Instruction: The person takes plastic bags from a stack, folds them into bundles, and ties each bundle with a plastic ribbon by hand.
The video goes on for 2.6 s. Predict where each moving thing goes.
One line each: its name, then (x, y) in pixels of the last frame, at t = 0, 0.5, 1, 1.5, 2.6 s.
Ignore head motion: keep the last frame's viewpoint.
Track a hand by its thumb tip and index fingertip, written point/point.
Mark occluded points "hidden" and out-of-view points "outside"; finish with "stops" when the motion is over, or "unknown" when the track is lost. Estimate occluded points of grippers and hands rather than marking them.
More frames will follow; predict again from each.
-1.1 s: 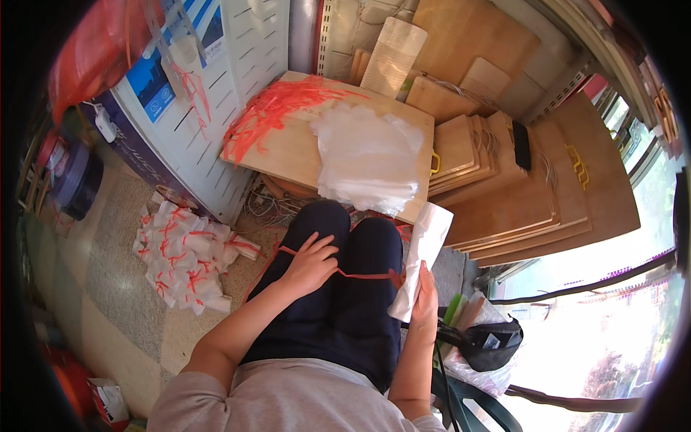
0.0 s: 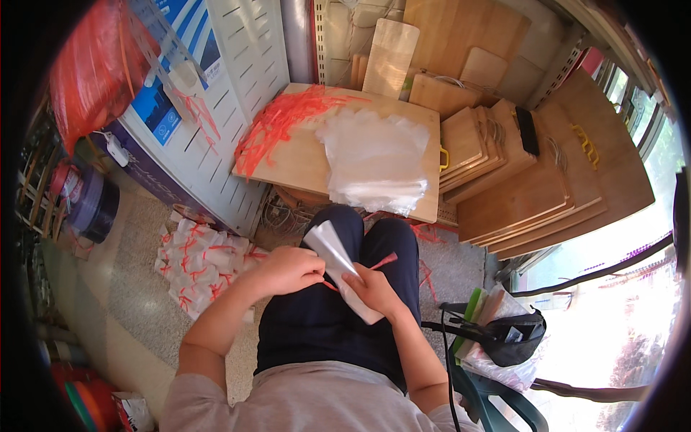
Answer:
folded white plastic bag bundle: (343, 272) (351, 263) (327, 262) (321, 263) (326, 261)
red plastic ribbon: (333, 287) (344, 281) (321, 268) (310, 260) (316, 259)
left hand: (322, 276)/(319, 272) (329, 261)/(337, 261) (317, 267)/(315, 259) (311, 263)/(306, 259) (309, 262)/(310, 262)
right hand: (347, 276)/(345, 272) (354, 270)/(350, 265) (330, 266)/(327, 262) (326, 263)/(324, 261) (331, 264)/(325, 257)

